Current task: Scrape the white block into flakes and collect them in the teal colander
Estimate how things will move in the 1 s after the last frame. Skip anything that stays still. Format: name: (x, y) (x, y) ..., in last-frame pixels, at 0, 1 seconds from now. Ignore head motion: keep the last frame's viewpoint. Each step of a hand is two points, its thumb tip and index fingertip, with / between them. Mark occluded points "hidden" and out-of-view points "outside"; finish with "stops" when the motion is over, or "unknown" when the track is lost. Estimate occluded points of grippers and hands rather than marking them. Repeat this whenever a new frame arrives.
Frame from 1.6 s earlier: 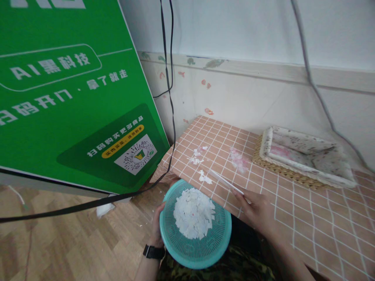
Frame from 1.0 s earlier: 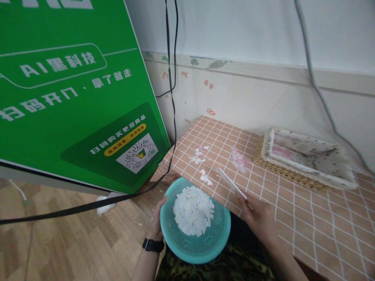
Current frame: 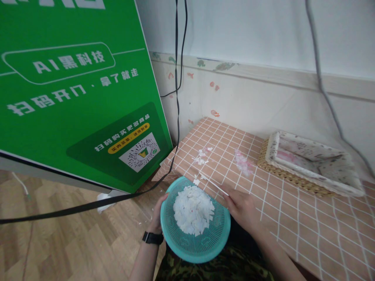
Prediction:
flat white scraper card: (214, 184) (228, 167)
right hand: (226, 196)/(219, 187) (237, 175)/(234, 174)

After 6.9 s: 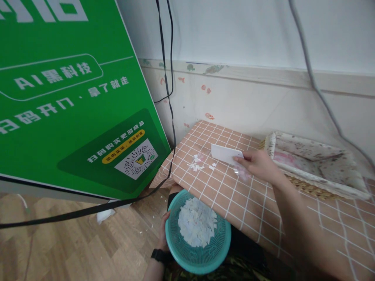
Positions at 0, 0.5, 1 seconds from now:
flat white scraper card: (227, 155) (226, 170) (221, 179)
right hand: (236, 158)/(245, 167) (237, 178)/(244, 189) (233, 188)/(240, 199)

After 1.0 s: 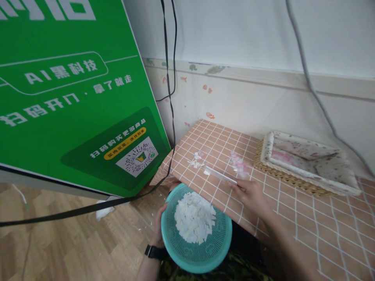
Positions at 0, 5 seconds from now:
flat white scraper card: (221, 175) (208, 158)
right hand: (232, 183)/(238, 194) (214, 159)/(222, 166)

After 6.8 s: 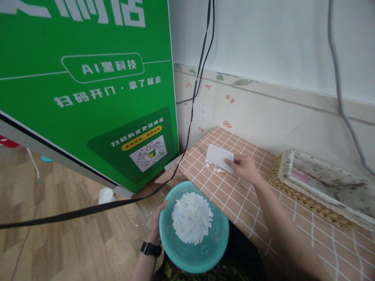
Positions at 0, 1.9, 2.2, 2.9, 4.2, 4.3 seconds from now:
teal plastic colander: (194, 227) (188, 217) (188, 217) hidden (189, 218) (189, 218)
flat white scraper card: (220, 158) (221, 172) (224, 176) (219, 169) (214, 170) (213, 169)
left hand: (169, 202)/(172, 204) (165, 192)/(168, 191) (164, 193)/(167, 192) unknown
right hand: (227, 161)/(229, 167) (230, 179)/(237, 191) (233, 182)/(242, 194) (226, 174)/(229, 183) (222, 172)/(230, 181) (222, 172)/(228, 181)

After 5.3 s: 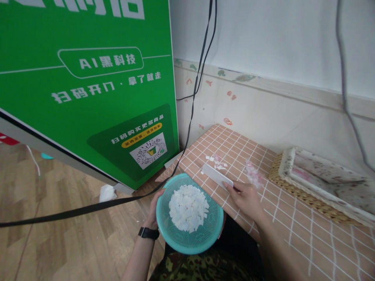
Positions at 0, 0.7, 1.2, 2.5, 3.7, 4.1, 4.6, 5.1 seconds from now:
flat white scraper card: (217, 176) (214, 186) (234, 172) (224, 162) (223, 166) (234, 177) (227, 195) (242, 176)
right hand: (228, 185)/(236, 197) (224, 195)/(231, 207) (242, 182)/(249, 194) (234, 164)/(239, 173) (234, 169)/(235, 174) (245, 185)/(252, 196) (236, 208)/(233, 209) (251, 186)/(255, 197)

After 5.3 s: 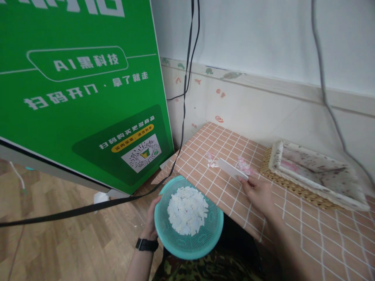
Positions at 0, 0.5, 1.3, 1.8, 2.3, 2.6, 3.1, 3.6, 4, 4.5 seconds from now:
flat white scraper card: (233, 171) (233, 169) (228, 170) (224, 168) (232, 172) (236, 179) (240, 180) (231, 183) (230, 178) (227, 184)
right hand: (241, 179)/(247, 190) (243, 177)/(244, 181) (239, 174)/(244, 183) (235, 171)/(241, 180) (244, 176)/(250, 185) (247, 186)/(251, 195) (251, 190)/(255, 200) (242, 191)/(250, 204) (240, 188)/(245, 199) (238, 192)/(239, 200)

